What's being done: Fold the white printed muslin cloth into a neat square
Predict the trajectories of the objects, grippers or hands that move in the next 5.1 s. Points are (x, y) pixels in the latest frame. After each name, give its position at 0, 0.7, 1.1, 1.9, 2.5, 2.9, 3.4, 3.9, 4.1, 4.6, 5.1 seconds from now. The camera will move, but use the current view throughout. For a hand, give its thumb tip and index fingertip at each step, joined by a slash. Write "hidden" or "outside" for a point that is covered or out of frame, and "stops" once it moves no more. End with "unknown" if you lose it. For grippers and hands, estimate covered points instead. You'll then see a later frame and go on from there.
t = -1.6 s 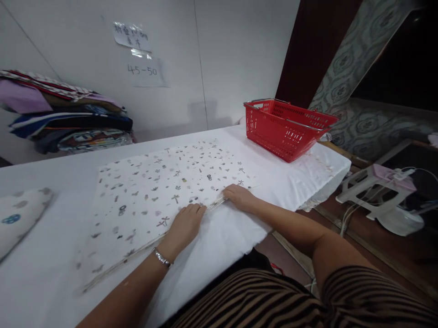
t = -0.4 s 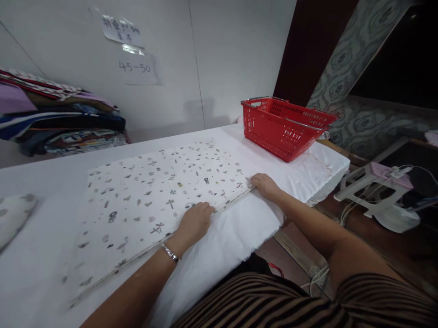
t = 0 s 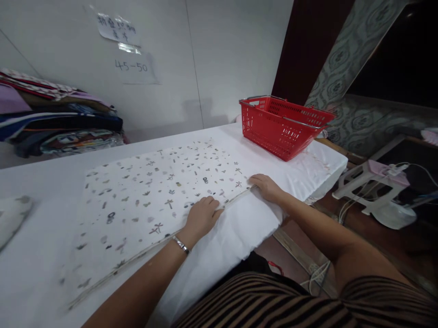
white printed muslin cloth: (161, 192) (161, 191) (161, 190) (162, 190) (162, 191) (162, 191) (161, 192) (174, 191) (179, 190) stops
left hand: (221, 210)/(218, 210) (228, 203)/(227, 202) (227, 198)/(225, 203) (226, 198)/(225, 202) (231, 202)/(228, 200) (230, 199)/(229, 202) (231, 201)/(230, 201) (229, 208)/(233, 206) (227, 216)/(231, 209) (109, 288)/(118, 270) (71, 316)/(72, 315)
right hand: (257, 185)/(248, 182) (248, 188)/(244, 188) (248, 189)/(245, 190) (245, 192)/(243, 191) (247, 192)/(245, 192) (248, 190)/(243, 188) (253, 185)/(252, 188) (257, 192)/(249, 186) (255, 197)/(248, 188) (214, 221)/(200, 219) (98, 298)/(99, 291)

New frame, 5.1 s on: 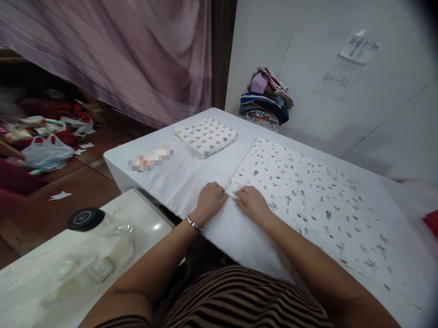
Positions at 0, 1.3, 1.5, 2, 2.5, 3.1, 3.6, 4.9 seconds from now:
left hand: (226, 196)/(224, 195) (227, 193)/(224, 197) (229, 194)/(226, 197) (223, 191)/(222, 188) (224, 190)/(223, 189) (225, 191)/(225, 190) (222, 195)/(223, 188) (220, 190)/(219, 187)
right hand: (236, 201)/(236, 198) (235, 191)/(234, 195) (234, 191)/(234, 195) (229, 192)/(230, 195) (227, 193)/(229, 197) (230, 192)/(227, 197) (228, 194)/(225, 195) (261, 216)/(255, 216)

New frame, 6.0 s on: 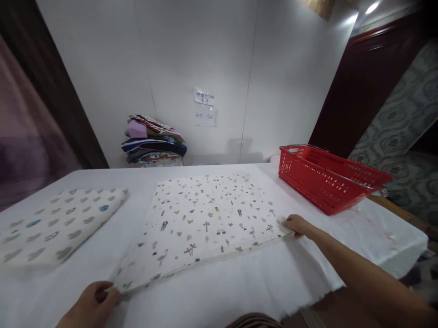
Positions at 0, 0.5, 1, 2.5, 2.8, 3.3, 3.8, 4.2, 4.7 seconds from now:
white printed muslin cloth: (209, 212) (214, 214) (209, 217) (203, 226) (200, 227) (202, 226) stops

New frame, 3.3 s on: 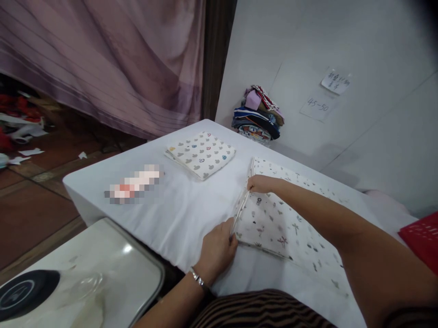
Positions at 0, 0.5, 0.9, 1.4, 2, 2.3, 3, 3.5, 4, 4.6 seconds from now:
white printed muslin cloth: (303, 223) (302, 224) (302, 225) (303, 226) (304, 226) (303, 227) (302, 227) (295, 226) (292, 221) (288, 213)
left hand: (233, 236)/(236, 225) (232, 236)/(236, 227) (232, 236)/(237, 227) (233, 237)/(238, 227) (233, 236)/(238, 226) (233, 236)/(238, 226) (227, 233)/(230, 222) (225, 232)/(226, 222) (241, 189)/(237, 195) (236, 193)/(236, 194)

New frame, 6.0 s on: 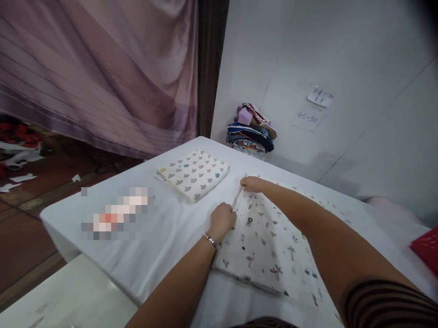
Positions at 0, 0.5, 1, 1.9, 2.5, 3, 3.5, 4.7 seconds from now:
left hand: (231, 214)/(232, 216) (231, 213)/(232, 217) (232, 213)/(232, 216) (232, 213)/(232, 216) (232, 214)/(233, 217) (233, 213)/(233, 217) (232, 211)/(233, 216) (241, 188)/(238, 191)

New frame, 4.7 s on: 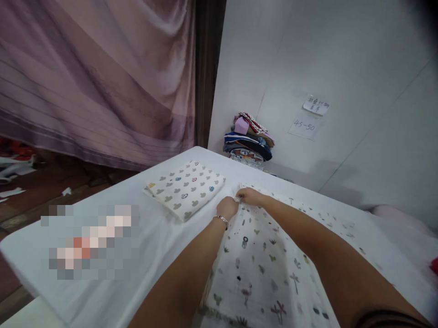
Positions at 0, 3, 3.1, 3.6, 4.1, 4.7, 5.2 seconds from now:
white printed muslin cloth: (291, 248) (276, 241) (277, 241) stops

